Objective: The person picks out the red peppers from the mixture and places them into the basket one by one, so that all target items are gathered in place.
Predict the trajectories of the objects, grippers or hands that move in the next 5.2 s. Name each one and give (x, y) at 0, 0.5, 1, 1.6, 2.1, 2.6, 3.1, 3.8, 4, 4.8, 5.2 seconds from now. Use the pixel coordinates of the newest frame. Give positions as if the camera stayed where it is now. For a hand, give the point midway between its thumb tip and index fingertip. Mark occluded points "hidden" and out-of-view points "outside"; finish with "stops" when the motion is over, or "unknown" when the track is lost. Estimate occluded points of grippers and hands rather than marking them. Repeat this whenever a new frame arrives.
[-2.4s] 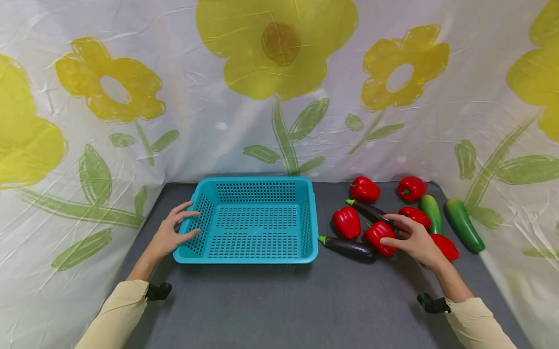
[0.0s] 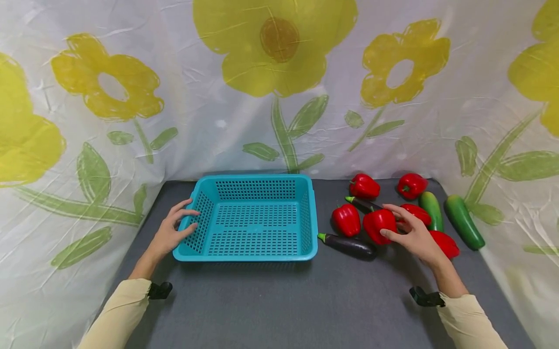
red bell pepper: (380, 227) (382, 223) (376, 217) (362, 210) (354, 204) (338, 196) (315, 189) (283, 187) (275, 187) (252, 196) (243, 200)
right hand: (374, 217) (378, 213) (373, 209) (360, 204) (352, 197) (335, 188) (312, 182) (281, 179) (273, 180) (248, 189) (240, 193)

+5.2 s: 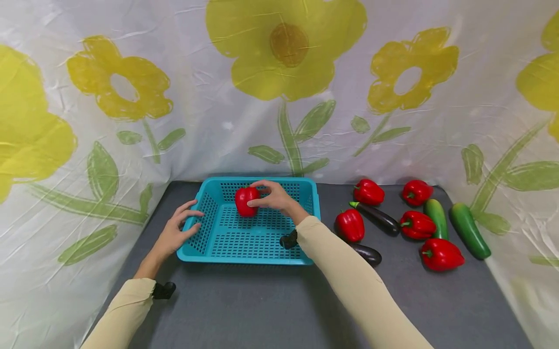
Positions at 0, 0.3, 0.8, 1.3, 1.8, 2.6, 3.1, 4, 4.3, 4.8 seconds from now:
right hand: (244, 194) (244, 201) (243, 204) (242, 204) (246, 200) (259, 192) (272, 191) (308, 191) (323, 192) (347, 199)

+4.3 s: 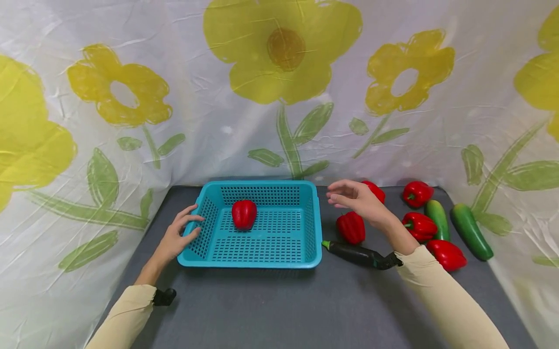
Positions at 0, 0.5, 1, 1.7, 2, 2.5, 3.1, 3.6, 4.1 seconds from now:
red bell pepper: (351, 228) (351, 228) (351, 228) (351, 228) (351, 229) (351, 229) (352, 227) (350, 222) (343, 212)
right hand: (323, 194) (347, 201) (355, 211) (346, 216) (343, 218) (343, 219) (345, 216) (343, 212) (338, 202)

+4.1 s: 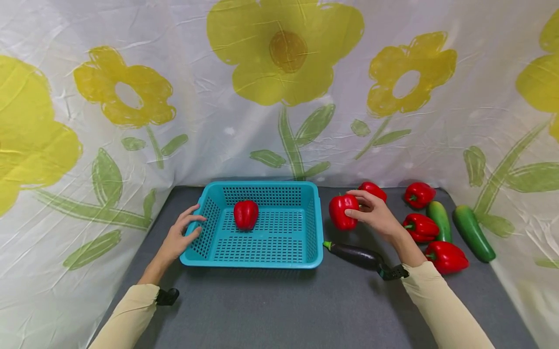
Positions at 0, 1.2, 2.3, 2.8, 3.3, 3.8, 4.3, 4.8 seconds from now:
red bell pepper: (344, 212) (316, 194) (288, 196) (284, 199) (275, 201) (271, 205) (269, 210) (269, 213)
right hand: (340, 203) (313, 184) (285, 187) (278, 190) (270, 191) (266, 195) (263, 200) (263, 204)

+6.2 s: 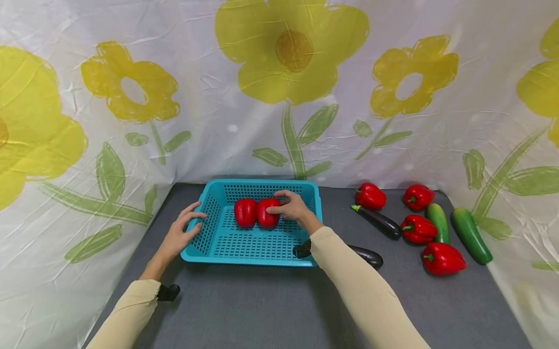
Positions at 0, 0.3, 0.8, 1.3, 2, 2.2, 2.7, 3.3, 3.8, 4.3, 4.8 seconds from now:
right hand: (265, 201) (268, 199) (276, 190) (285, 190) (310, 197) (318, 199) (341, 203) (371, 211) (393, 217) (422, 227) (437, 237)

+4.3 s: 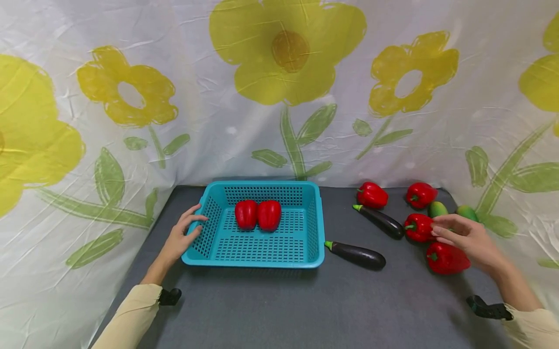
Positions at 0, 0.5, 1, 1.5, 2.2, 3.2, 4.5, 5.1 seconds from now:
red bell pepper: (447, 258) (447, 258) (447, 258) (446, 258) (442, 247) (413, 236) (371, 214) (345, 205)
right hand: (425, 227) (440, 237) (435, 248) (434, 249) (433, 238) (404, 222) (365, 208) (341, 197)

